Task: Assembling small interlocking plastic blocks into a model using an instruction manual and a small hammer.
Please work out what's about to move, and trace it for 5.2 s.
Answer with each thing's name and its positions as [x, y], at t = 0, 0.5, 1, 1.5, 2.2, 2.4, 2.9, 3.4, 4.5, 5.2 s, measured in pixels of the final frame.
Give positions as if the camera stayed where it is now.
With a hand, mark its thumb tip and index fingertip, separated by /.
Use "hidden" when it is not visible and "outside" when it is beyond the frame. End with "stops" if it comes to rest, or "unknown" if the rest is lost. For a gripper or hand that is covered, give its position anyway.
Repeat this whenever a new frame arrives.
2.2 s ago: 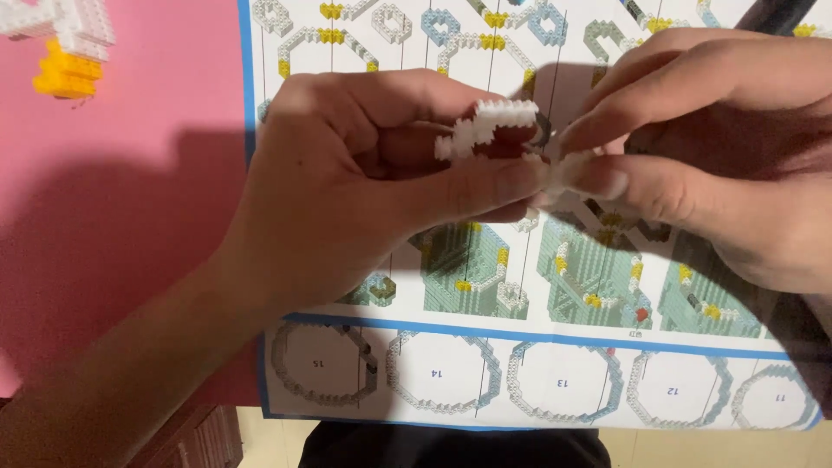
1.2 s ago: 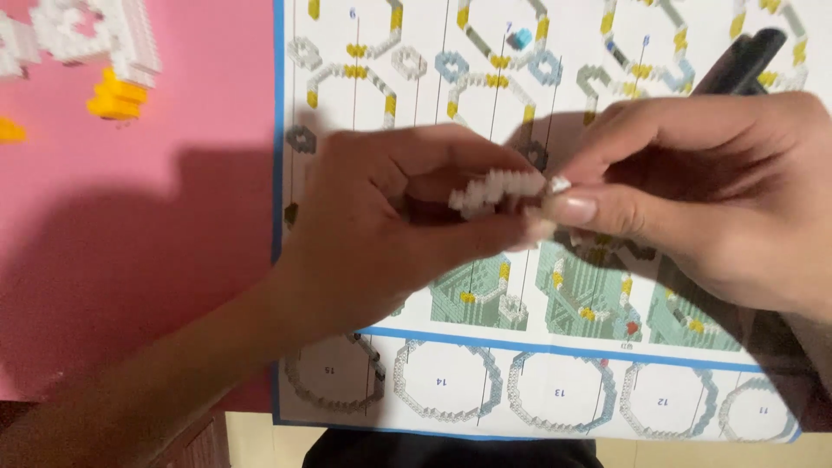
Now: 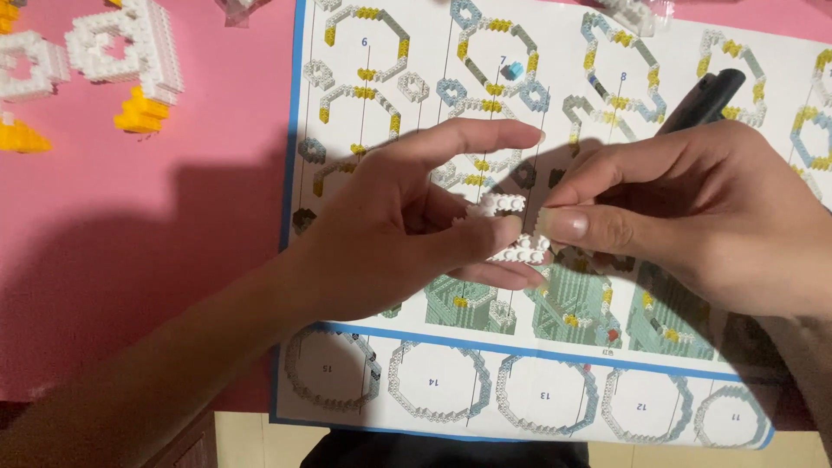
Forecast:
white block ring assembly: [507, 231] [500, 233] [504, 233] [508, 232] [506, 229] [506, 230] [506, 233] [503, 229] [519, 236] [524, 231]
left hand: [513, 232]/[544, 143] [510, 235]/[544, 148] [516, 239]/[549, 156] [522, 238]/[551, 157] [521, 230]/[550, 153] [519, 231]/[547, 153] [519, 237]/[548, 155] [519, 244]/[545, 151] [533, 254]/[540, 173] [519, 252]/[541, 188]
right hand: [556, 227]/[538, 227] [554, 230]/[535, 230] [544, 228]/[539, 246] [552, 224]/[543, 239] [547, 229]/[535, 240] [545, 229]/[533, 240] [545, 231]/[535, 244] [541, 229]/[534, 243] [525, 232]/[540, 253] [589, 218]/[591, 216]

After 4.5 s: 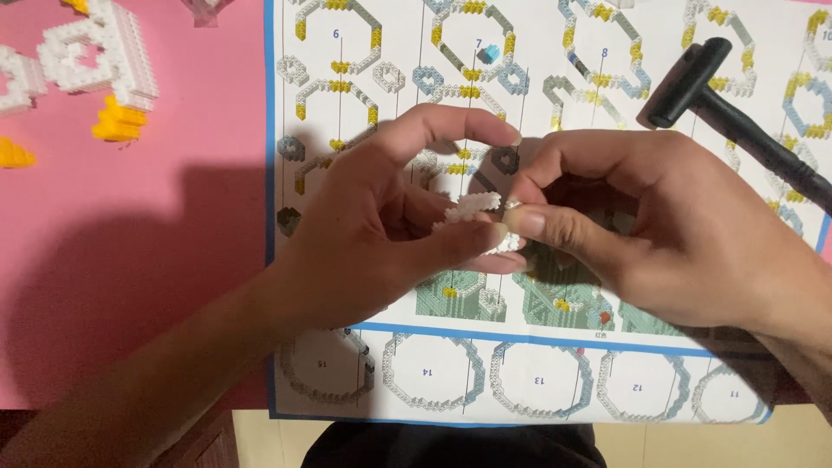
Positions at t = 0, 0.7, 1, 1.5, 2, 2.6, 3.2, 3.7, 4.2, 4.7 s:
white block ring assembly: [486, 222] [499, 223] [488, 241] stops
small black hammer: [734, 124] [734, 124] [734, 124] [741, 203] [637, 256] [639, 245] [629, 224] [639, 221] [674, 196] [713, 169]
left hand: [504, 240]/[510, 156] [500, 239]/[511, 172] [514, 285]/[526, 140] [540, 367]/[537, 143] [541, 370]/[539, 144] [519, 421]/[517, 154] [525, 401]/[525, 146] [524, 405]/[523, 147] [547, 361]/[512, 121] [512, 262]/[491, 209]
right hand: [504, 218]/[520, 238] [566, 200]/[569, 198] [801, 197]/[817, 130] [820, 293]/[815, 264] [731, 321]/[740, 293] [723, 316]/[723, 286] [719, 312]/[720, 274] [717, 320]/[732, 277] unknown

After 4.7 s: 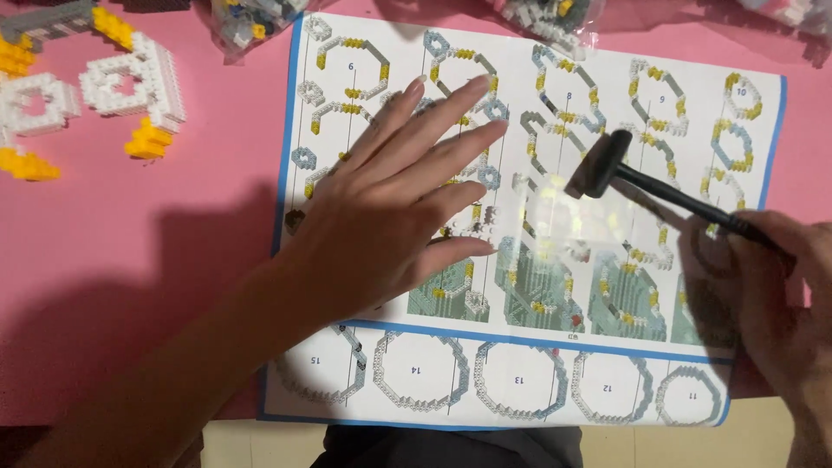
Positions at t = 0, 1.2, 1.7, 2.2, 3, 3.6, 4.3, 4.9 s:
white block ring assembly: [471, 224] [466, 193] [456, 183] [452, 179] [428, 179] [446, 142] [430, 152] [389, 144]
small black hammer: [657, 189] [720, 192] stops
left hand: [492, 254]/[475, 200] [493, 215]/[491, 197] [482, 193]/[488, 181] [476, 193]/[489, 164] [438, 133]/[387, 194] [448, 148]/[480, 120] [445, 152]/[477, 134] [381, 40]/[440, 95]
right hand: [744, 242]/[747, 221] outside outside outside outside [532, 124]/[531, 143] [510, 163]/[497, 157] outside

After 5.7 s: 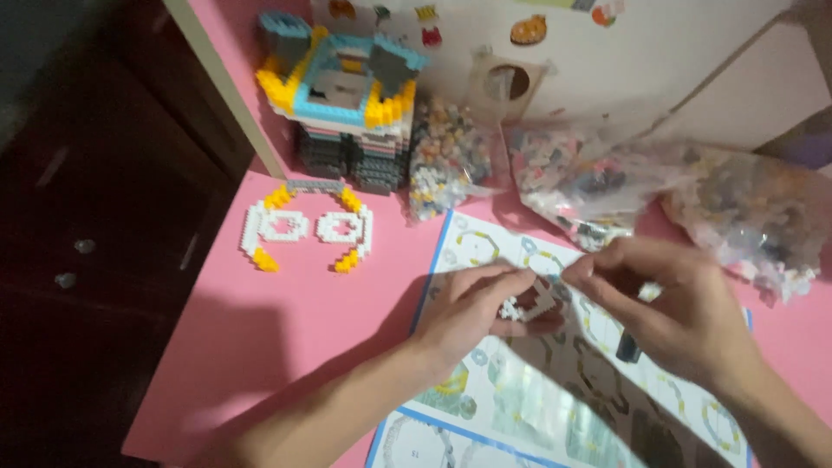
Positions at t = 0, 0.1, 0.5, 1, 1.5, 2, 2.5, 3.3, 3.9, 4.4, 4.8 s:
white block ring assembly: [526, 302] [531, 306] [535, 319] [536, 325] [536, 327] [535, 328] [537, 336] [541, 330] [537, 335] [528, 331] [523, 326]
tiny white block: hidden hidden [556, 314] [556, 322] [557, 321] [560, 326] [560, 338] [570, 320] [587, 303] [573, 304] [580, 288]
left hand: [533, 274]/[524, 282] [540, 276]/[542, 304] [543, 304]/[560, 306] [543, 308]/[560, 315] [544, 308]/[558, 306] [544, 316]/[558, 313] [547, 317]/[564, 326] [544, 333]/[571, 309] [545, 345]/[554, 318] [544, 349]/[545, 332] [546, 344]/[531, 323]
right hand: [578, 276]/[573, 277] [578, 302]/[574, 305] [572, 321]/[569, 313] [564, 329]/[564, 319] [565, 331]/[557, 314] [573, 327]/[564, 338] [572, 341]/[556, 340] [581, 320]/[574, 331] [596, 305]/[591, 313] [587, 307]/[576, 316] [589, 285]/[588, 296]

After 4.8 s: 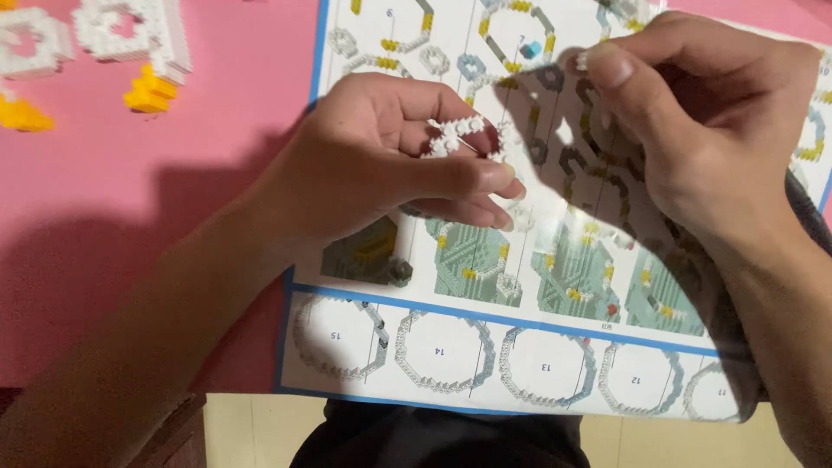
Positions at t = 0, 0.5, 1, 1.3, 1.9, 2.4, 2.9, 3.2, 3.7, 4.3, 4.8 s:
white block ring assembly: [465, 148] [482, 146] [488, 157] [489, 151] [521, 172] [491, 141] [484, 141] [482, 125] [481, 137] [488, 155] [486, 154]
tiny white block: [582, 61] [558, 76] [555, 78] [558, 78] [557, 71] [556, 78] [553, 81] [552, 80] [540, 129] [530, 143] [529, 147]
left hand: [491, 180]/[490, 141] [500, 193]/[471, 190] [495, 147]/[483, 193] [497, 169]/[489, 189] [496, 178]/[447, 211] [485, 155]/[503, 76] [500, 178]/[520, 135] [484, 99]/[496, 140] [473, 108]/[506, 121] [477, 126]/[512, 142] [478, 121]/[511, 148]
right hand: [599, 51]/[595, 76] [573, 66]/[573, 85] [573, 67]/[568, 84] [572, 72]/[566, 88] [576, 67]/[564, 84] [571, 71]/[563, 86] [567, 73]/[567, 89] [567, 71]/[567, 91] [559, 130]/[539, 137] [548, 142]/[533, 170] [546, 145]/[532, 165]

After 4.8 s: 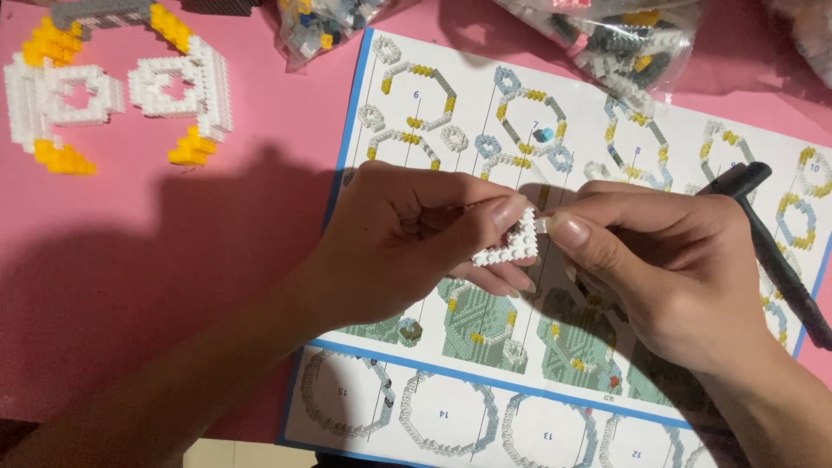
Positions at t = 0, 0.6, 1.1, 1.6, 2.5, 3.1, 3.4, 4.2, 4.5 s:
white block ring assembly: [507, 239] [507, 239] [507, 239] [500, 243] [498, 253] [500, 256] stops
tiny white block: [543, 225] [542, 225] [541, 223] [532, 228] [536, 240] [536, 243] [535, 244] [526, 243] [524, 244]
left hand: [502, 213]/[529, 233] [504, 213]/[527, 239] [504, 214]/[526, 240] [508, 219]/[503, 263] [511, 225]/[523, 252] [514, 227]/[521, 259] [513, 228]/[523, 258] [511, 231]/[488, 280] [509, 229]/[481, 280]
right hand: [560, 225]/[545, 242] [559, 226]/[542, 236] [558, 226]/[545, 236] [551, 230]/[535, 238] [551, 244]/[537, 247] [549, 244]/[535, 250] [551, 246]/[538, 251] [539, 240]/[528, 257] [535, 241]/[523, 257]

